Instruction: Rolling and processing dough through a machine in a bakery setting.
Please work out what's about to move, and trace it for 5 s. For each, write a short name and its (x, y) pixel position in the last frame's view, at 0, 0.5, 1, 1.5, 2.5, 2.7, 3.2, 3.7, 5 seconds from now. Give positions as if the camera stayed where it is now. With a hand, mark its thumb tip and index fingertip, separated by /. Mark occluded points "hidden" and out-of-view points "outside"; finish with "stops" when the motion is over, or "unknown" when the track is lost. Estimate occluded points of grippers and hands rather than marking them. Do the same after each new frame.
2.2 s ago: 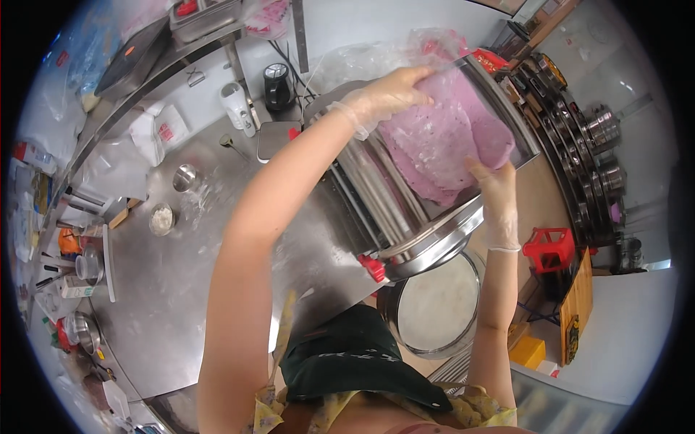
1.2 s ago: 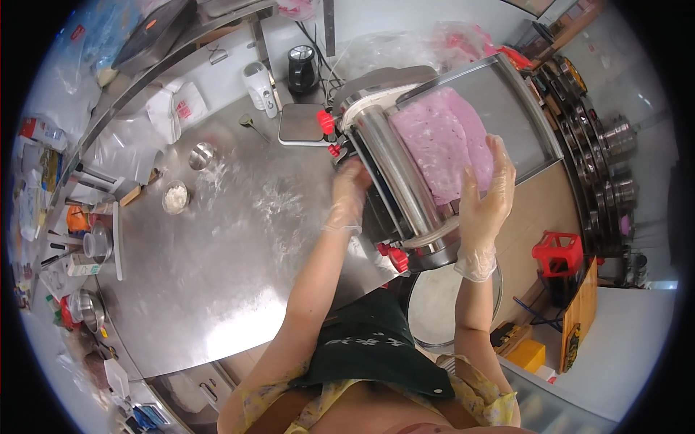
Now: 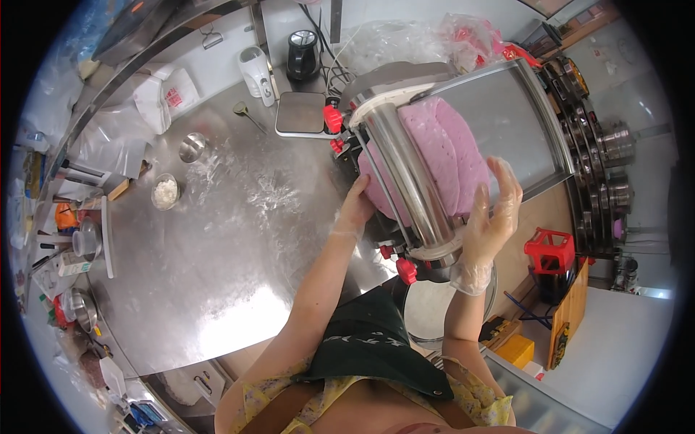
pink dough sheet: (440, 157) (424, 166) (366, 191) (317, 214) (240, 251) (239, 255) (233, 258) (237, 215) (240, 255)
small clear bowl of flour: (165, 192) (165, 192) (165, 192) (165, 192) (165, 192) (165, 192) (165, 192) (165, 192) (206, 193)
left hand: (366, 176)/(377, 168) (358, 193)/(364, 178) (332, 203)/(330, 190) unknown
right hand: (483, 185)/(498, 163) (485, 217)/(504, 191) (354, 233)/(344, 230) unknown

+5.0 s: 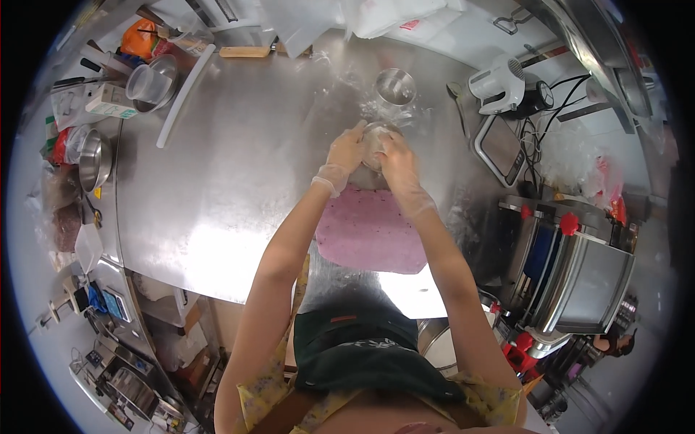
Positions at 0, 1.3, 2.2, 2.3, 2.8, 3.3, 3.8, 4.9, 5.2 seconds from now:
pink dough sheet: (369, 230) (372, 231) (370, 221) (391, 232) (446, 273) stops
left hand: (366, 138)/(360, 122) (324, 206)/(314, 179) (313, 202)/(304, 187) (341, 186)/(328, 168) (556, 173)/(544, 200) (543, 208)/(544, 187) (542, 210)/(546, 190) (562, 201)/(544, 213) (548, 205)/(550, 192)
right hand: (380, 150)/(383, 137) (369, 221)/(374, 196) (409, 233)/(422, 221) (432, 253)/(445, 238) (560, 342)/(571, 336) (566, 322)/(577, 315) stops

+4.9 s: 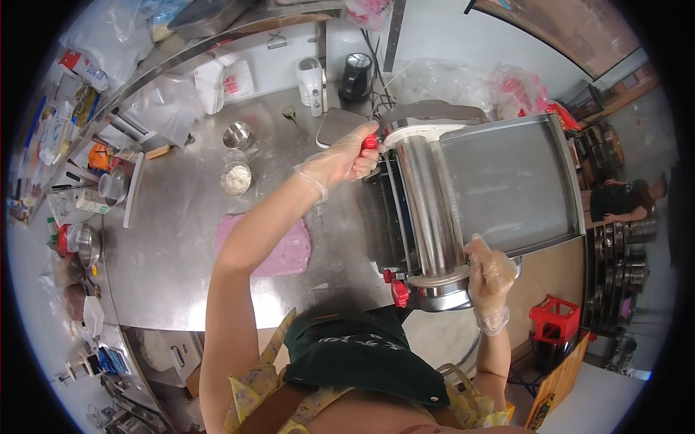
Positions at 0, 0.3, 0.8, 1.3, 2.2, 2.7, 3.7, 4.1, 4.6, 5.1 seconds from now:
left hand: (379, 129)/(379, 154) (377, 145)/(370, 132) (382, 134)/(376, 147) (373, 133)/(377, 152) (407, 304)/(398, 299) (413, 299)/(408, 281) (405, 326)/(399, 300) (421, 300)/(423, 313) (416, 311)/(419, 321) (361, 274)/(357, 250)
right hand: (478, 254)/(478, 237) (479, 254)/(479, 238) (478, 253)/(478, 237) (478, 252)/(480, 234) (478, 247)/(482, 232) (478, 245)/(482, 230) (485, 249)/(485, 233) (486, 253)/(486, 238) (493, 256)/(493, 240) (356, 283)/(353, 264)

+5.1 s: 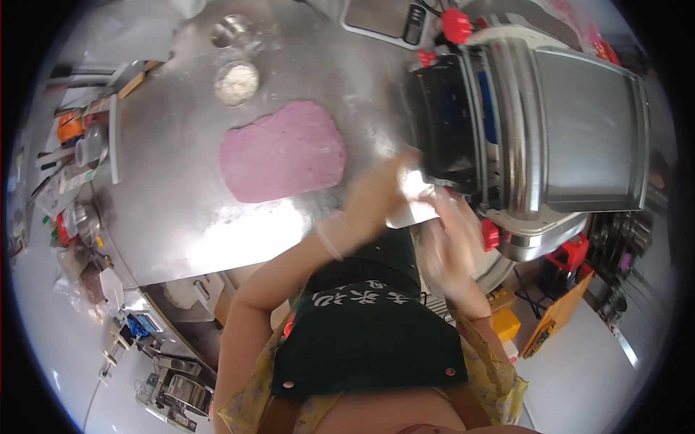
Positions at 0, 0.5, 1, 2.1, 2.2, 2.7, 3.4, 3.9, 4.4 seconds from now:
pink dough sheet: (283, 153) (273, 154) (431, 151) (586, 125) (598, 136) (612, 150) (567, 122) (553, 119) (529, 121)
left hand: (416, 192)/(410, 162) (243, 163)/(238, 159) (304, 135)/(299, 91) (473, 42)/(468, 28) (403, 58)/(402, 50) (469, 98)/(471, 97) (451, 102)/(457, 99) (438, 103)/(446, 101) (417, 110)/(415, 104)
right hand: (426, 216)/(428, 194) (320, 152)/(330, 137) (500, 165)/(527, 134) (631, 138)/(645, 121) (630, 148)/(653, 140) (603, 149)/(622, 134) (600, 154)/(616, 135) (604, 157)/(619, 138) (411, 189)/(403, 173)

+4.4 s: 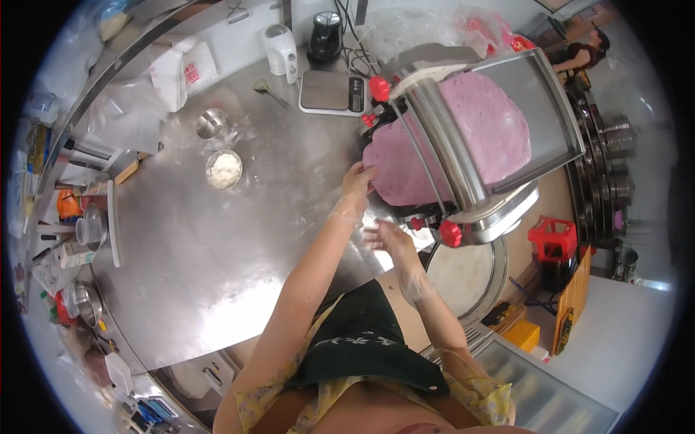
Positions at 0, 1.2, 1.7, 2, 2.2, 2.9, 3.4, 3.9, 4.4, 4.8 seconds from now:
pink dough sheet: (462, 141) hidden (387, 176) (376, 182) (368, 186) (346, 199) (235, 262) (221, 268) (226, 261) (224, 259)
right hand: (382, 229)/(375, 220) (387, 241)/(377, 239) (388, 211)/(375, 205) (394, 187)/(383, 180) (399, 185)/(388, 178) (402, 185)/(391, 181) (300, 223)/(293, 220) (254, 271)/(244, 247) (376, 240)/(379, 232) (471, 207)/(462, 198)

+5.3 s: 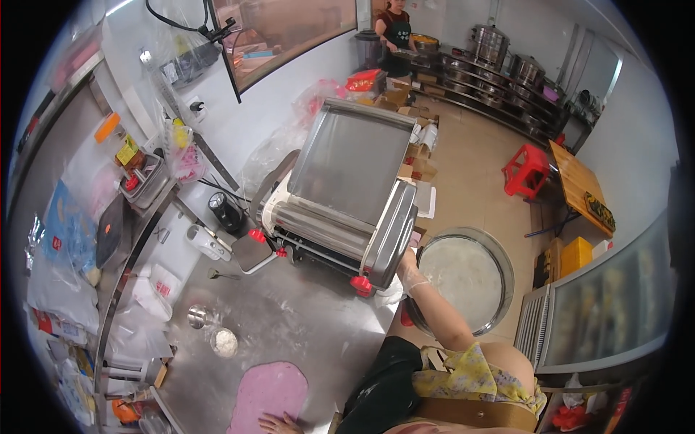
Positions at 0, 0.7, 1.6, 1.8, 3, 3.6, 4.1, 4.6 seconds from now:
pink dough sheet: (267, 404) (267, 404) (278, 413) stops
left hand: (286, 414)/(265, 415) (299, 427)/(274, 421) (265, 387)/(262, 383) (267, 391)/(265, 386) (238, 419)/(230, 413) (238, 416)/(220, 411) (256, 403)/(249, 398) (250, 421)/(239, 411)
right hand: (407, 237)/(396, 238) (311, 336)/(311, 331) (268, 377)/(262, 376) (269, 382)/(264, 381) (244, 400)/(232, 389) (252, 377)/(239, 367) (266, 377)/(262, 373) (277, 391)/(264, 384)

